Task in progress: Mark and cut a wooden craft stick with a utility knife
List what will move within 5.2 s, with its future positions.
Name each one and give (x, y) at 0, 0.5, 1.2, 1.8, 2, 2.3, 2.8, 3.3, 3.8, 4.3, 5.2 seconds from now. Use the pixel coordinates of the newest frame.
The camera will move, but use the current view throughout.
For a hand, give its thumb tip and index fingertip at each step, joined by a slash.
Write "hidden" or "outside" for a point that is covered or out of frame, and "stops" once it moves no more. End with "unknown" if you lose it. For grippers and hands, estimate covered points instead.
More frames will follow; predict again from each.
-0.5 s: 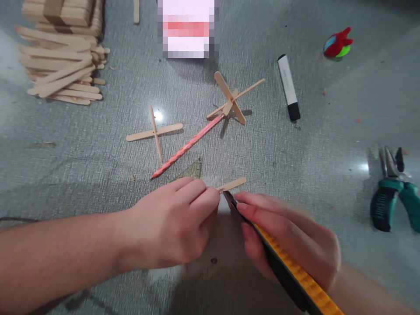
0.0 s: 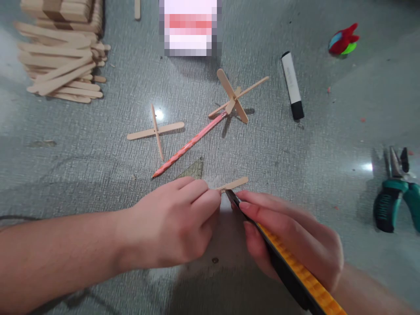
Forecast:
yellow and black utility knife: (287, 261) (285, 259) (275, 264) (281, 257) (281, 258) (276, 262) (276, 264) (281, 260) (279, 262) (286, 261) (287, 262)
left hand: (223, 203)/(199, 228) (221, 203)/(199, 227) (224, 202)/(205, 226) (226, 199)/(207, 227) (225, 199)/(207, 225) (225, 200)/(208, 227) (226, 199)/(207, 225) (226, 198)/(206, 221) (223, 198)/(208, 223) (225, 196)/(210, 220) (226, 196)/(210, 220)
right hand: (247, 221)/(231, 203) (247, 221)/(231, 211) (249, 225)/(232, 219) (249, 214)/(236, 209) (247, 219)/(234, 215) (246, 220)/(233, 216) (248, 225)/(235, 222) (246, 217)/(237, 211) (246, 222)/(237, 223) (250, 217)/(239, 213) (248, 215)/(237, 209)

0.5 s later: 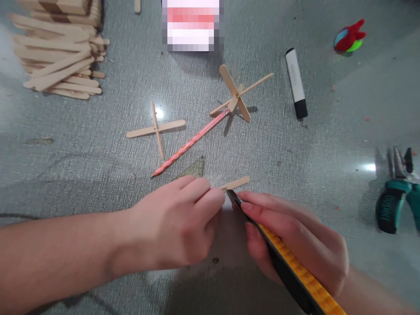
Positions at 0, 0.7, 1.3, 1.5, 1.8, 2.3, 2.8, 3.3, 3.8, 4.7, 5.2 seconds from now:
yellow and black utility knife: (289, 261) (278, 266) (285, 259) (284, 260) (279, 264) (280, 266) (284, 262) (283, 264) (290, 263) (291, 264) (275, 265)
left hand: (223, 203)/(200, 227) (226, 202)/(206, 226) (228, 199)/(208, 227) (227, 199)/(208, 226) (228, 200)/(209, 227) (228, 199)/(208, 225) (228, 198)/(207, 221) (225, 198)/(209, 223) (227, 196)/(211, 220) stops
right hand: (249, 221)/(233, 211) (251, 226)/(234, 220) (251, 214)/(238, 209) (249, 219)/(236, 215) (248, 220)/(234, 216) (250, 225)/(236, 222) (248, 217)/(239, 211) (248, 222)/(239, 223) (252, 217)/(241, 213) (250, 216)/(239, 209) (244, 220)/(235, 217)

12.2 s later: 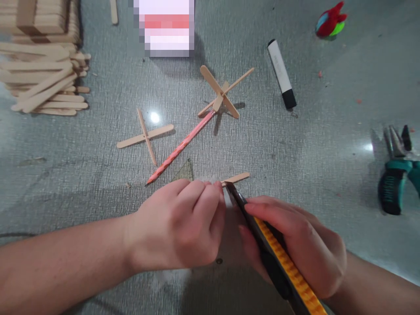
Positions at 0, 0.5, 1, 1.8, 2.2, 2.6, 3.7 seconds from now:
yellow and black utility knife: (277, 255) (277, 255) (276, 255) (273, 259) (276, 268) stops
left hand: (222, 198)/(215, 205) (222, 197)/(212, 208) (222, 197)/(212, 213) (218, 195)/(209, 209) (219, 193)/(210, 205) (221, 189)/(208, 211) (222, 185)/(206, 210)
right hand: (247, 219)/(241, 210) (247, 220)/(238, 212) (246, 219)/(238, 210) (247, 220)/(231, 219) (242, 219)/(240, 241) (247, 226)/(232, 230) (245, 220)/(235, 229)

